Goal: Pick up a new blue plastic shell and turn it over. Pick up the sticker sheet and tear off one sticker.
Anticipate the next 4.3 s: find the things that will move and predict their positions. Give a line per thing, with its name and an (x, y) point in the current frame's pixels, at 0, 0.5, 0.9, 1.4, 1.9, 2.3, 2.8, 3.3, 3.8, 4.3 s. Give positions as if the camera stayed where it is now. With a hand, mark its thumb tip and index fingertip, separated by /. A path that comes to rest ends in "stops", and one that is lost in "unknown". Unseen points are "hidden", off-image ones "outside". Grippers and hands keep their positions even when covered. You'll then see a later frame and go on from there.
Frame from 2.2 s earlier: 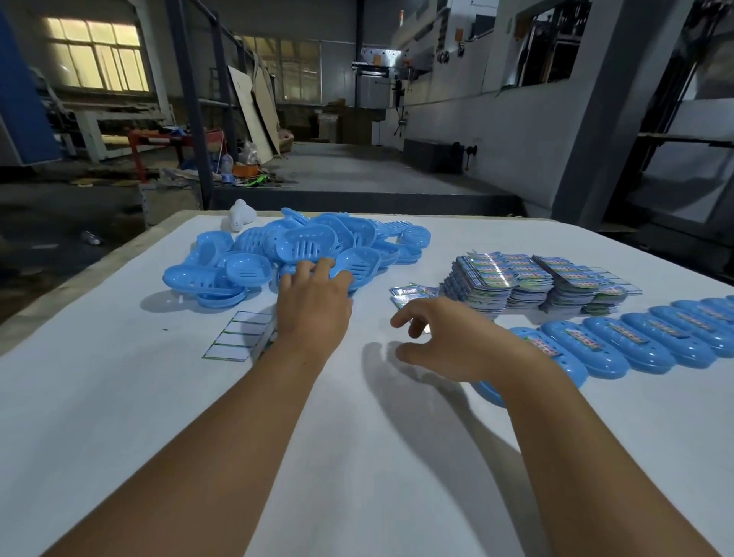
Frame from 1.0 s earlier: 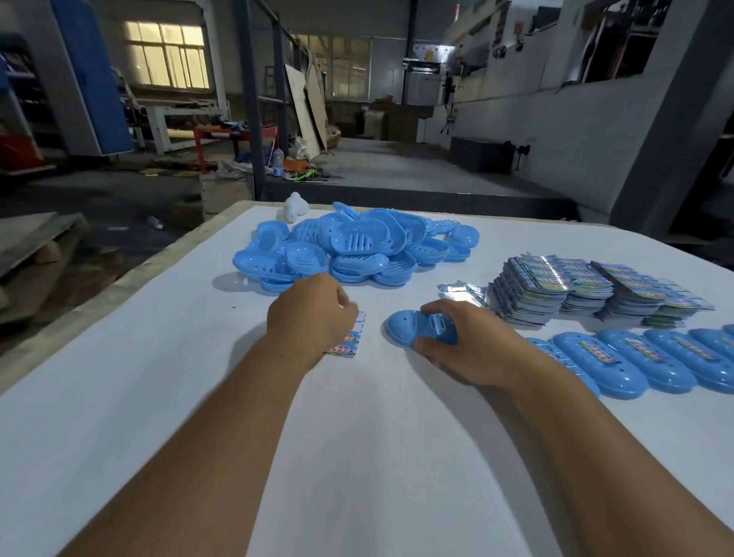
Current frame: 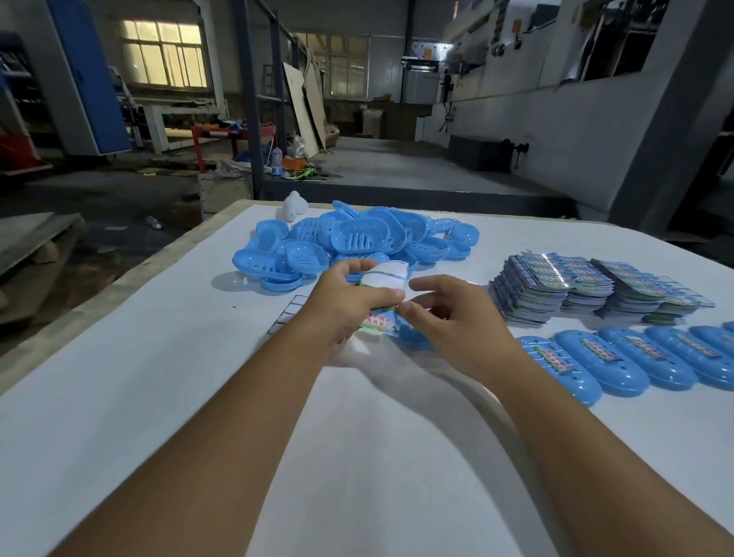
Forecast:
mostly used sticker sheet: (383, 297) (414, 287) (417, 291) (421, 292) (424, 295) (432, 290) (365, 311) hidden hidden hidden
small colorful sticker: hidden hidden hidden hidden hidden (422, 301) (448, 292) (425, 302) (424, 292) (424, 300)
left hand: (405, 299)/(379, 266) (384, 287)/(377, 261) (391, 290)/(381, 261) (397, 296)/(389, 267) (409, 301)/(395, 293) (404, 299)/(393, 293) (337, 284)/(335, 292) (424, 297)/(422, 309) (425, 290)/(422, 303) (409, 301)/(410, 315)
right hand: (402, 303)/(407, 286) (431, 295)/(434, 267) (431, 296)/(436, 269) (430, 296)/(439, 282) (419, 300)/(419, 322) (432, 299)/(437, 320) (453, 296)/(457, 318) (436, 296)/(448, 318) (432, 291)/(437, 319) (441, 293)/(444, 315)

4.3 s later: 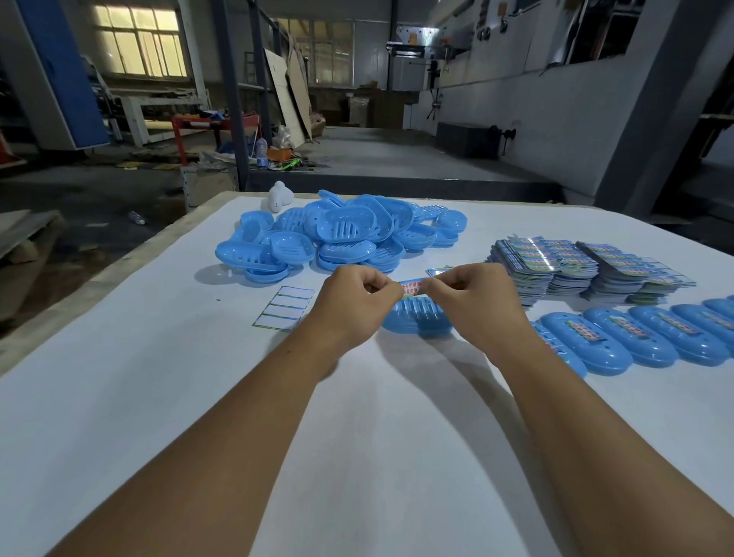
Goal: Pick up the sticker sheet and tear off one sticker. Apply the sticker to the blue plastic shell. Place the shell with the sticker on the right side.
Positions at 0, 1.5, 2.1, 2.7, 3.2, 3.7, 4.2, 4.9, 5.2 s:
blue plastic shell: (416, 316) (426, 324) (422, 317) (508, 358) (556, 351) stops
blue plastic shell: (245, 255) (245, 255) (245, 255) (245, 255) (245, 255) (235, 253) (316, 242) (399, 317) (402, 318)
mostly used sticker sheet: hidden (335, 309) (335, 309) (335, 309) (335, 309) (335, 309) (335, 309) (335, 309) (350, 307)
small colorful sticker: (411, 287) hidden (422, 314) hidden hidden hidden hidden hidden hidden
left hand: (396, 288)/(396, 302) (409, 289)/(388, 290) (383, 270)/(382, 277) (379, 276)/(377, 285) (337, 266)/(332, 270) (245, 281)/(246, 262) (307, 216)/(307, 217) (351, 271)/(331, 286) (355, 308)/(333, 277)
right hand: (428, 279)/(431, 301) (424, 296)/(448, 311) (393, 323)/(392, 293) (445, 342)/(477, 320) (468, 326)/(457, 306) (442, 309)/(435, 304) (419, 281)/(420, 270) (400, 322)/(412, 293) (403, 325)/(413, 297)

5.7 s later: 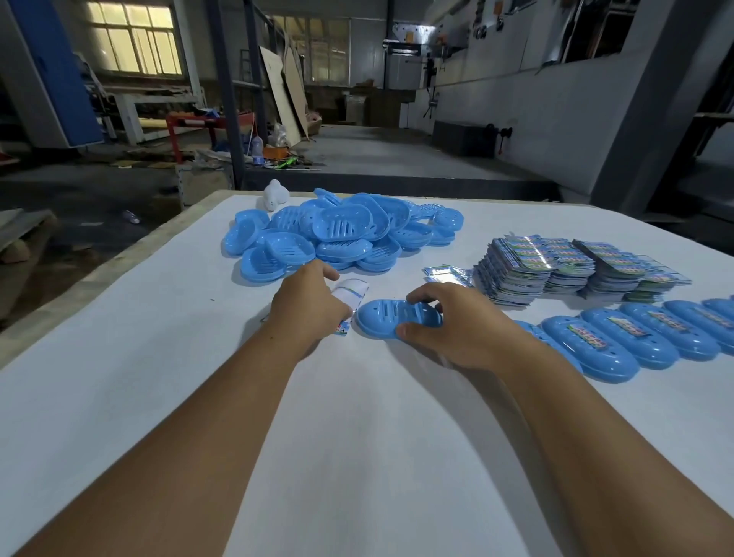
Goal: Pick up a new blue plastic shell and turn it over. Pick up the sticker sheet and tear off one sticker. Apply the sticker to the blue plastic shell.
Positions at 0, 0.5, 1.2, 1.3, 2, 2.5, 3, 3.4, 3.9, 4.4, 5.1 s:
mostly used sticker sheet: (347, 303) (365, 267) (404, 261) (404, 261) (402, 263) (382, 260) (333, 298) hidden hidden hidden hidden
small colorful sticker: hidden (372, 297) (406, 289) (407, 288) (408, 287) (409, 287) (415, 289) (411, 290) (409, 286) (408, 287) (399, 307)
left hand: (350, 312)/(336, 276) (364, 264)/(360, 257) (383, 290)/(379, 262) (385, 290)/(379, 263) (399, 289)/(384, 273) (362, 271)/(367, 282) (317, 293)/(311, 294) (410, 282)/(411, 296) (408, 276)/(406, 285) (401, 281)/(399, 288) (389, 300)/(380, 313)
right hand: (398, 324)/(407, 295) (394, 286)/(401, 264) (422, 272)/(428, 257) (421, 273)/(428, 259) (412, 293)/(427, 316) (435, 288)/(455, 308) (438, 289)/(459, 309) (419, 286)/(432, 307) (414, 281)/(415, 302) (428, 289)/(441, 314) (414, 298)/(437, 326)

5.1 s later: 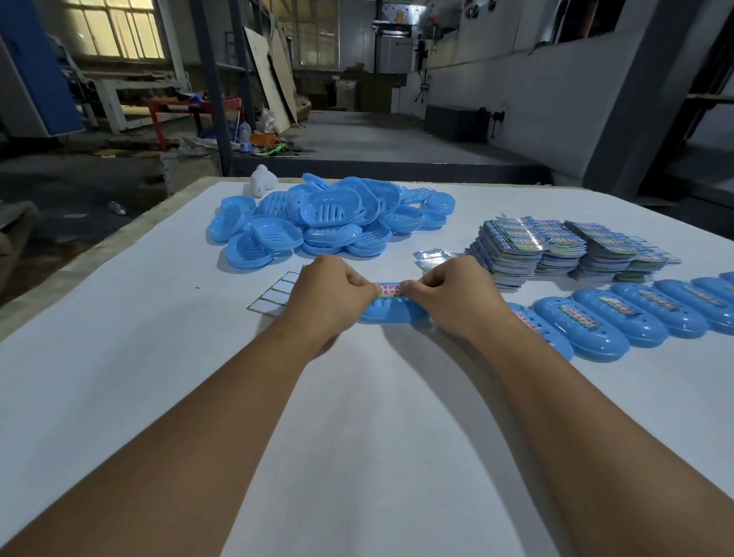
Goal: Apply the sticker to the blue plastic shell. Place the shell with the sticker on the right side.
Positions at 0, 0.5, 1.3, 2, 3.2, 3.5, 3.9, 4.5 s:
blue plastic shell: (391, 306) (391, 307) (389, 307) (476, 351) (533, 332) (546, 328) stops
blue plastic shell: (275, 233) (275, 233) (275, 233) (275, 233) (276, 227) (335, 227) (384, 277) (392, 300)
left hand: (378, 284)/(369, 298) (373, 289)/(365, 303) (383, 279)/(357, 277) (363, 275)/(360, 278) (285, 238)/(281, 236) (316, 216)/(320, 233) (352, 259)/(347, 264) (388, 295)/(380, 277)
right hand: (404, 282)/(427, 309) (402, 286)/(417, 304) (390, 284)/(404, 268) (436, 339)/(460, 321) (428, 304)/(419, 283) (398, 277)/(405, 234) (395, 292)/(399, 265) (438, 286)/(450, 280)

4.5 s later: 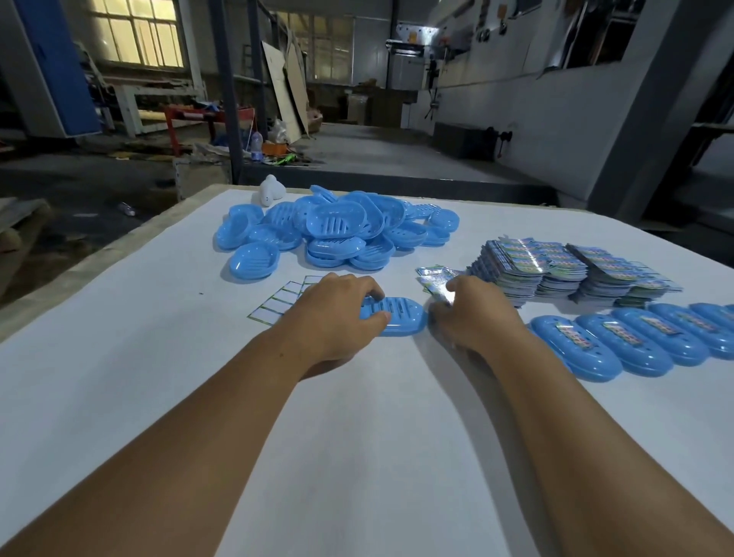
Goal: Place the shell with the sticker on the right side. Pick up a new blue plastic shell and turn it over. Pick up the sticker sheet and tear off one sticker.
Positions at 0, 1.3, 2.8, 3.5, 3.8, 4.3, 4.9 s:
colorful sticker sheet: (438, 284) (396, 285) (408, 313) (320, 313) (318, 313) hidden hidden
small colorful sticker: hidden (396, 255) (398, 280) (407, 279) (399, 280) (394, 287) (392, 280)
left hand: (388, 310)/(382, 292) (386, 274)/(386, 280) (388, 276)/(393, 283) (306, 263)/(292, 284) (313, 269)/(303, 274) (393, 283)/(395, 297) (383, 271)/(381, 286)
right hand: (439, 303)/(451, 298) (407, 265)/(417, 235) (406, 274)/(399, 295) (427, 278)/(448, 299) (419, 277)/(441, 299) (404, 283)/(414, 301) (405, 279)/(414, 304)

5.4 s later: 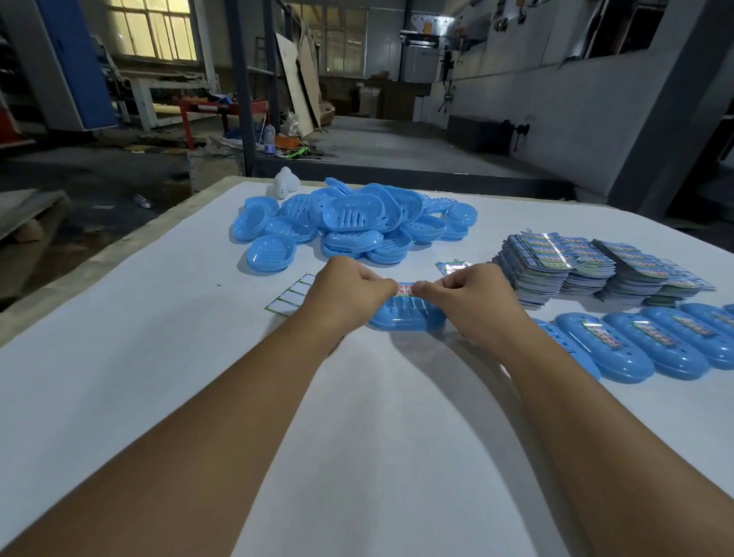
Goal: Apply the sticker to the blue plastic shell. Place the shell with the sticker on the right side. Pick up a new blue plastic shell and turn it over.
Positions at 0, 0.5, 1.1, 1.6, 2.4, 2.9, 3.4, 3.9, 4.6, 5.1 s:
blue plastic shell: (406, 311) (409, 316) (412, 316) (403, 313) (542, 368) (553, 357) (565, 346) stops
blue plastic shell: (270, 253) (270, 253) (270, 253) (270, 253) (270, 253) (270, 253) (281, 254) (392, 268) (401, 309) (406, 308)
colorful sticker sheet: hidden hidden hidden hidden hidden (334, 310) (334, 310) (334, 310) (338, 302) (350, 301)
small colorful sticker: (404, 289) (407, 298) (409, 302) (411, 305) hidden hidden hidden hidden (547, 334) (547, 334)
left hand: (396, 284)/(385, 298) (399, 292)/(379, 309) (398, 284)/(376, 284) (356, 248)/(349, 271) (375, 252)/(359, 263) (333, 254)/(327, 266) (277, 268)/(274, 262) (355, 235)/(351, 266) (345, 293)/(323, 268) (354, 253)/(344, 233)
right hand: (416, 282)/(442, 311) (412, 294)/(432, 314) (411, 291)/(434, 305) (395, 317)/(392, 276) (516, 324)/(506, 293) (436, 309)/(434, 288) (419, 313)/(421, 303) (405, 300)/(420, 244) (403, 320)/(404, 283) (404, 294)/(408, 263)

